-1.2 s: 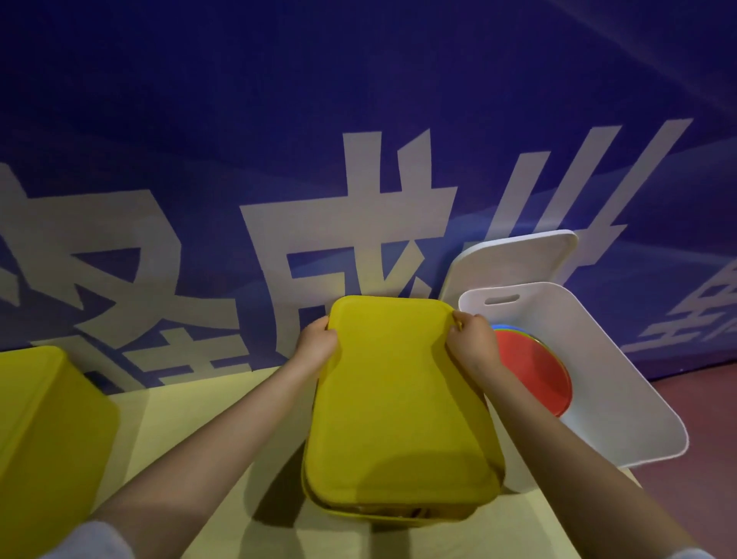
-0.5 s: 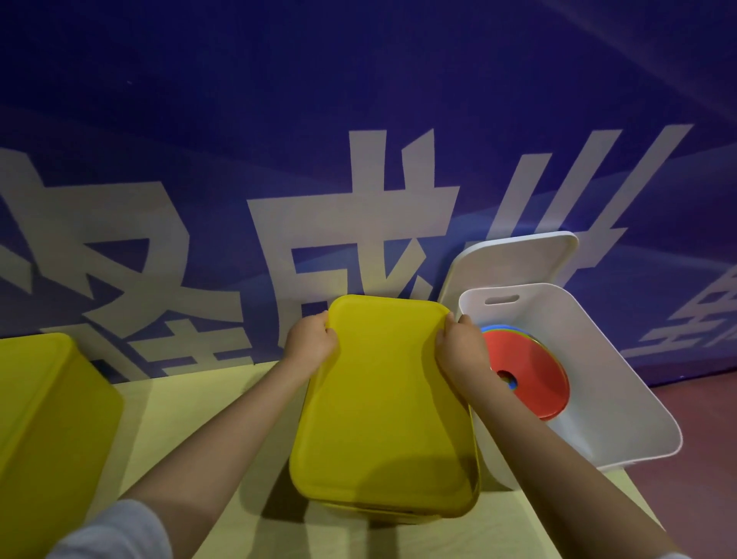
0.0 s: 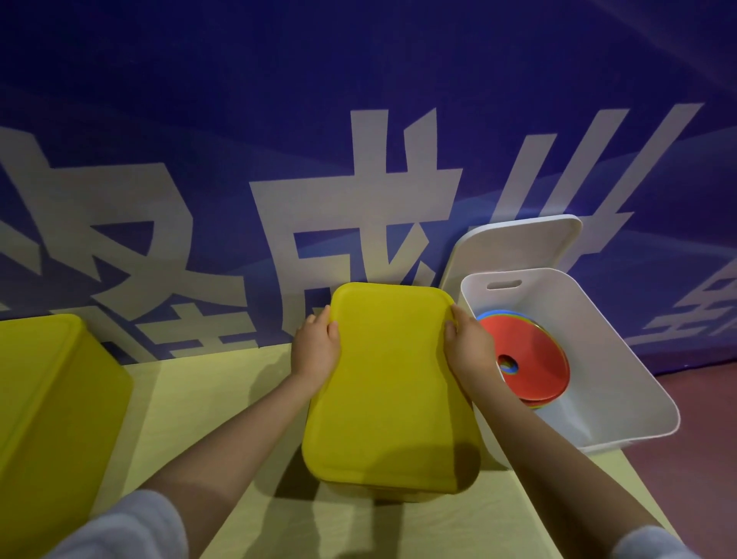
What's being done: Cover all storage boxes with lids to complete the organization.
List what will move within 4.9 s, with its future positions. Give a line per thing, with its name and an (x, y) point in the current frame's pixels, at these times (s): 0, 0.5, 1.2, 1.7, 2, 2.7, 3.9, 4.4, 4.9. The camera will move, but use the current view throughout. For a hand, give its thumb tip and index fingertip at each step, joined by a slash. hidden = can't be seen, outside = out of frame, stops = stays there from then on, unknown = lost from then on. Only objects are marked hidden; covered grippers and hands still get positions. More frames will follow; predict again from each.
yellow plastic lid: (391, 383) (391, 379) (389, 375) (378, 367) (382, 367) (389, 368) (380, 366) stops
yellow storage box: (389, 493) (389, 493) (384, 482) (382, 472) (392, 471) (391, 459) stops
white plastic lid: (510, 250) (510, 250) (510, 250) (510, 250) (510, 250) (510, 250) (532, 239) (592, 252) (568, 338)
left hand: (333, 318)/(326, 302) (344, 403)/(317, 363) (342, 349)/(331, 320) (323, 349)/(309, 323) (327, 359)/(315, 334) (363, 337)/(354, 315) (484, 214)/(488, 216) (527, 226)/(535, 238) (537, 382)/(518, 346)
right hand: (451, 318)/(453, 305) (432, 425)/(458, 383) (449, 391)/(468, 358) (442, 373)/(449, 344) (454, 367)/(454, 343) (457, 356)/(459, 335) (604, 200)/(591, 203) (700, 208)/(673, 227) (646, 368)/(651, 363)

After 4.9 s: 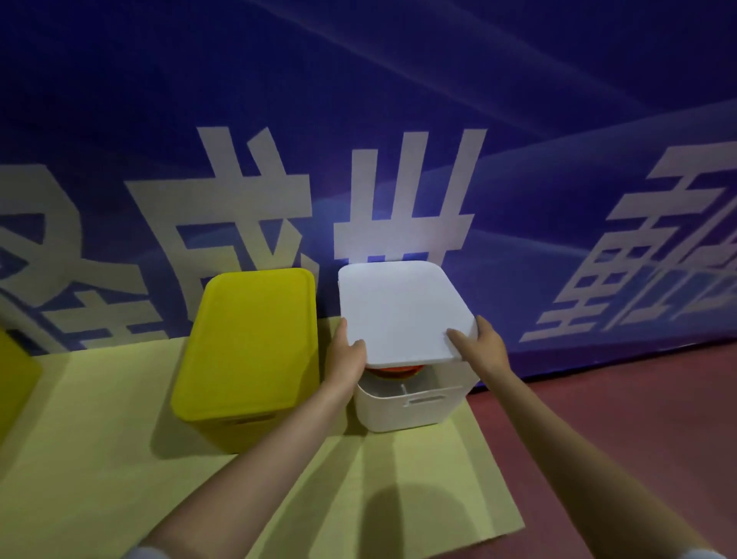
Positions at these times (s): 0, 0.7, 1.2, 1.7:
white plastic lid: (402, 311) (410, 324) (402, 332) (402, 338)
left hand: (360, 342)/(354, 316) (361, 370)/(347, 349) (355, 296)/(342, 282) (355, 279)/(344, 267)
right hand: (447, 330)/(461, 328) (449, 358)/(469, 334) (430, 284)/(434, 266) (425, 275)/(426, 265)

